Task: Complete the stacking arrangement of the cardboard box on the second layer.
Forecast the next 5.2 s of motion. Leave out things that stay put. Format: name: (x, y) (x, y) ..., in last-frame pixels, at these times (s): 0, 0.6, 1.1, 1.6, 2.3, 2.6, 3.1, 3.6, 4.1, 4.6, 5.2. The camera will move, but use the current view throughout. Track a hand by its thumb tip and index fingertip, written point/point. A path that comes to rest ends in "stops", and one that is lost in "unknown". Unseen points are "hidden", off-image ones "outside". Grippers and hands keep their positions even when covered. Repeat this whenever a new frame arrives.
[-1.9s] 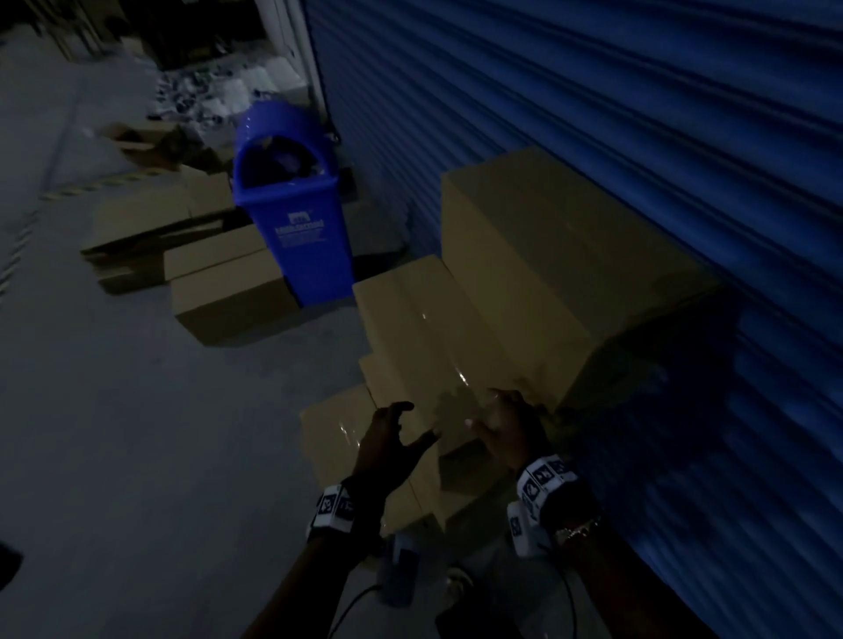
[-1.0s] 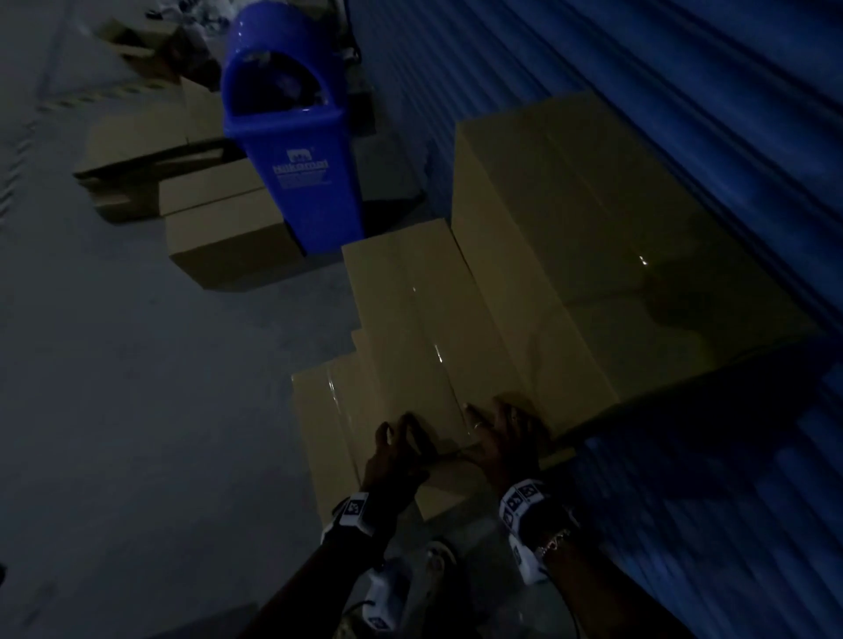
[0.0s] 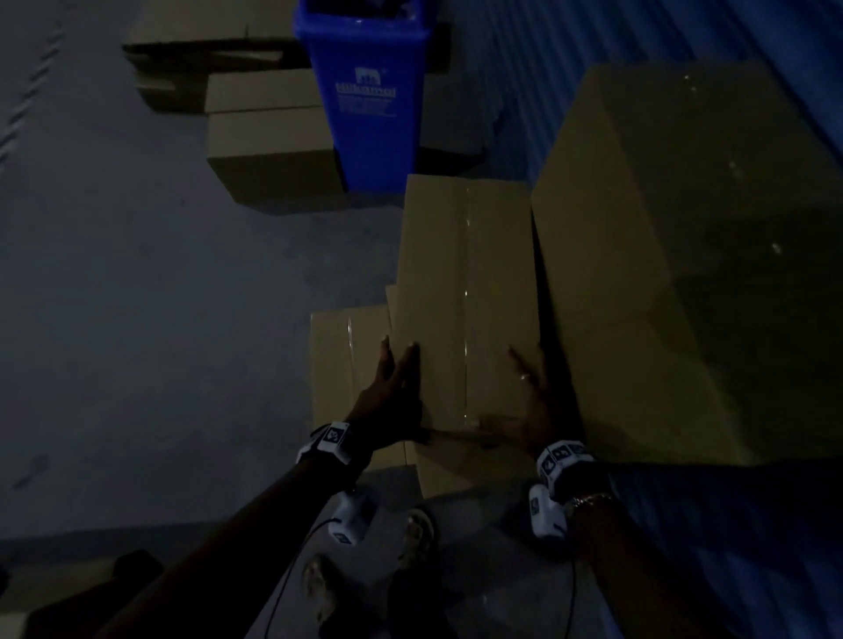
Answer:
narrow cardboard box with clear tape: (468, 310) (412, 321) (133, 515) outside hidden hidden hidden hidden hidden hidden hidden
left hand: (432, 448)/(412, 351) (407, 455)/(355, 361) outside/(114, 561) outside unknown
right hand: (472, 424)/(513, 346) (447, 479)/(459, 387) (269, 579)/(238, 479) outside unknown

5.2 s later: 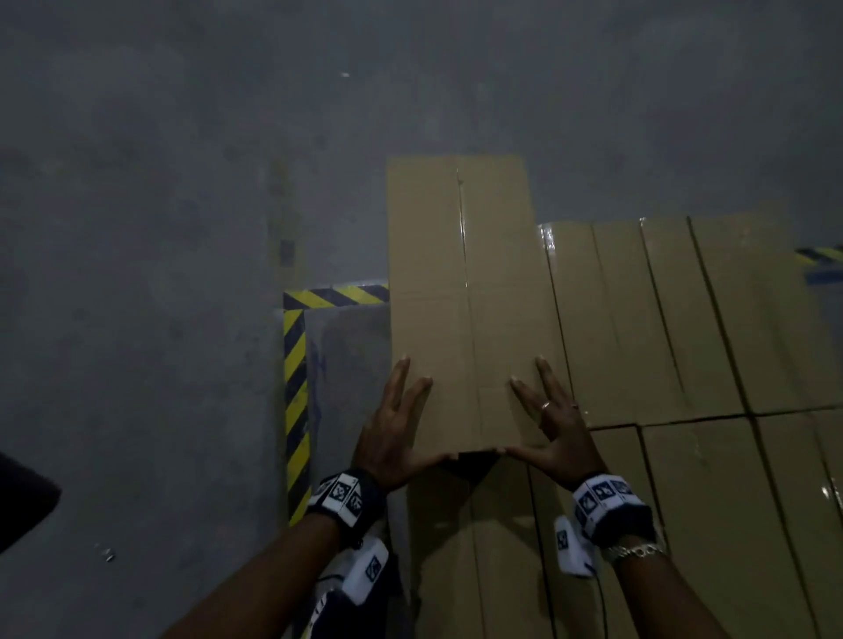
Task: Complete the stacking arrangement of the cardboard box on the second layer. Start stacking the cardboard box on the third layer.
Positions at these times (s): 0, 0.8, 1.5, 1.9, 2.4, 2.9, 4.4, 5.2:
narrow cardboard box with clear tape: (468, 306) (477, 304) (479, 293) (480, 294) (478, 295) (477, 294) (475, 308) (484, 337)
left hand: (453, 449)/(425, 374) (410, 442)/(409, 384) (407, 427)/(411, 375) (422, 428)/(413, 379) (423, 430)/(414, 383) (452, 440)/(413, 357) (415, 435)/(411, 367) outside
right hand: (501, 448)/(514, 378) (550, 433)/(544, 385) (556, 415)/(542, 378) (559, 418)/(545, 381) (553, 422)/(544, 383) (535, 424)/(541, 368) (534, 431)/(542, 381) outside/(716, 632)

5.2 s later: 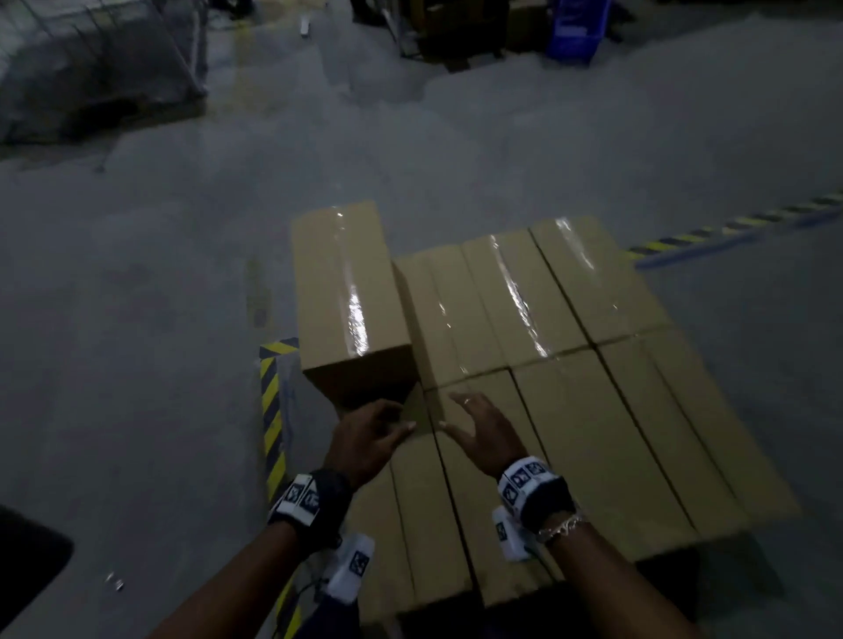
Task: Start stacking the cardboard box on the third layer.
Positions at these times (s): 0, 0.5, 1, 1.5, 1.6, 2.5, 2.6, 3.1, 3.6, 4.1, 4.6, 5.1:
left hand: (416, 426)/(404, 410) (556, 605)/(558, 582) outside unknown
right hand: (437, 418)/(449, 400) (607, 622)/(631, 593) outside unknown

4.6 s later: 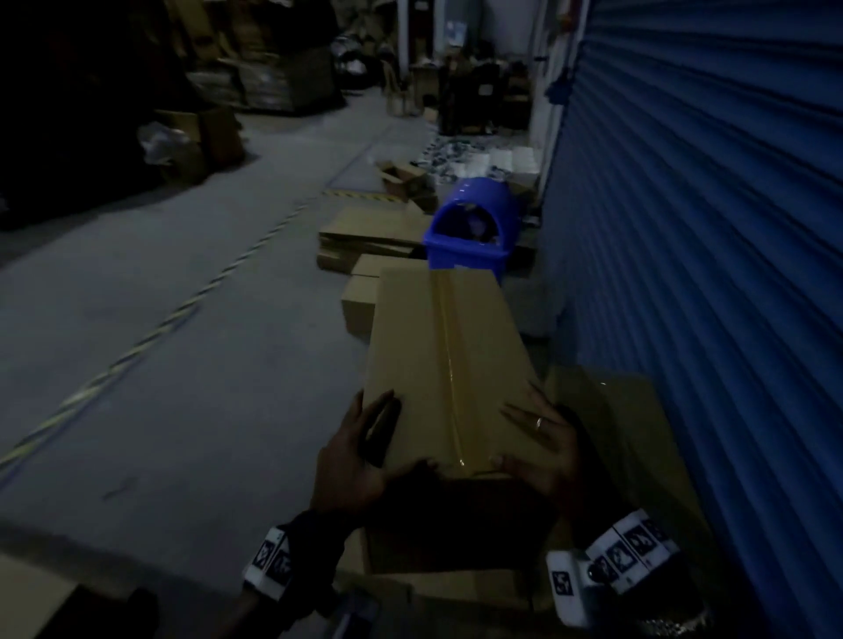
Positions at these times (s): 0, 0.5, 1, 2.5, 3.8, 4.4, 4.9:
cardboard box with brown tape: (454, 393) (231, 473) outside outside outside outside outside
left hand: (431, 468)/(394, 387) outside/(68, 564) outside unknown
right hand: (494, 462)/(498, 412) (215, 584)/(222, 496) outside outside outside outside outside

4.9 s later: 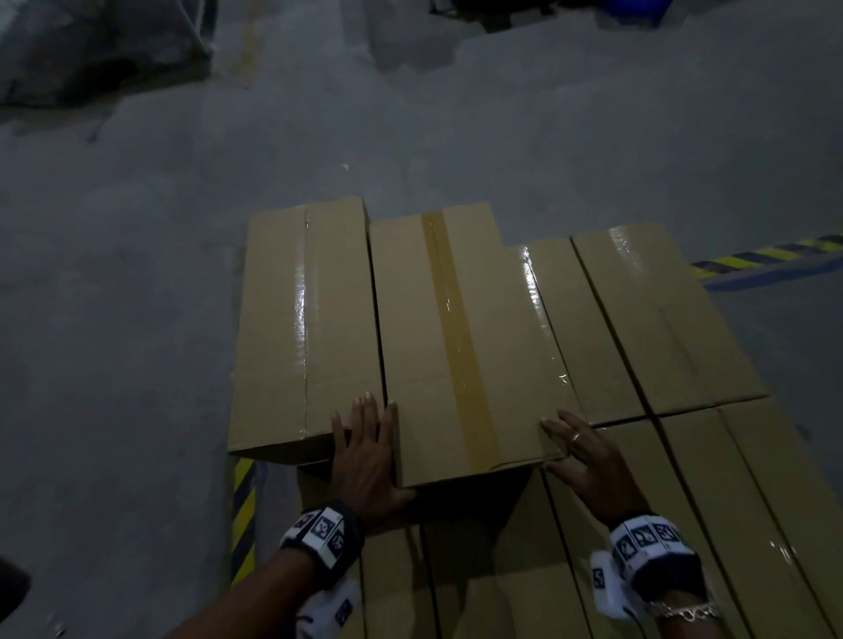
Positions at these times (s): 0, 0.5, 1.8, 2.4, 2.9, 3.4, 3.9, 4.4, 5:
cardboard box with brown tape: (461, 345) (450, 319) (455, 316) (450, 315) (445, 316) (445, 316) (445, 316) hidden hidden
left hand: (428, 500)/(385, 412) (404, 441)/(383, 372) (412, 449)/(401, 391) (400, 443)/(396, 394) (423, 458)/(426, 418) outside/(491, 564) unknown
right hand: (546, 472)/(542, 421) (533, 419)/(527, 384) (543, 421)/(532, 386) (534, 417)/(528, 383) (510, 473)/(518, 422) outside/(614, 613) outside unknown

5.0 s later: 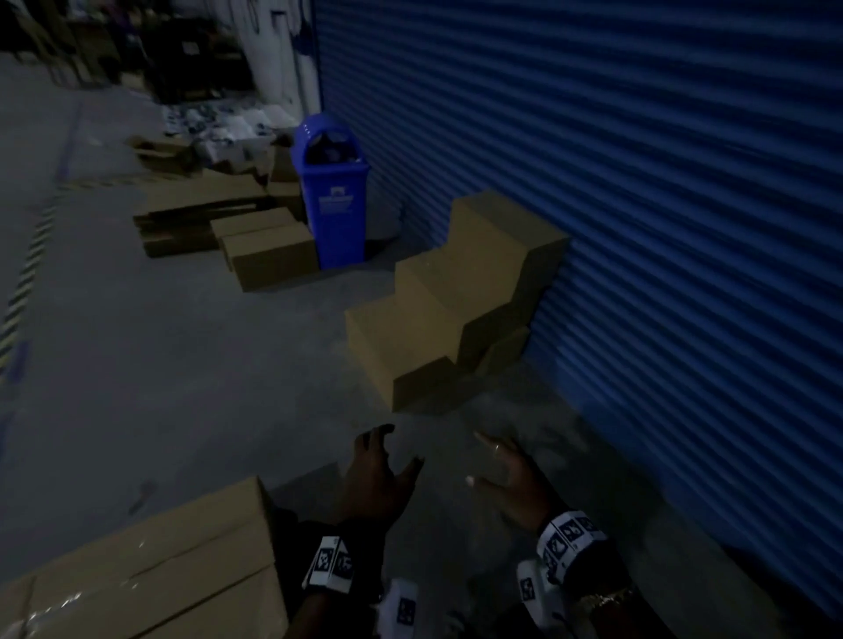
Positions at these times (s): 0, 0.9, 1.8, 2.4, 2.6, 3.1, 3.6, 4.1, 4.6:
creased cardboard box with clear tape: (506, 246) (506, 246) (505, 228) (500, 245) (501, 238) (489, 246) (488, 249) (463, 247) (399, 256)
left hand: (421, 457)/(396, 428) (528, 270)/(507, 264) (539, 226)/(515, 223) (537, 239)/(510, 234) (536, 231)/(508, 226) (518, 247)/(491, 234) (510, 243)/(492, 230) (509, 219)/(487, 216) (485, 229)/(456, 219)
right hand: (468, 477)/(476, 432) (559, 277)/(564, 260) (541, 223)/(549, 212) (538, 242)/(546, 237) (538, 235)/(544, 224) (534, 242)/(532, 227) (525, 236)/(526, 222) (515, 231)/(507, 225) (478, 226)/(456, 215)

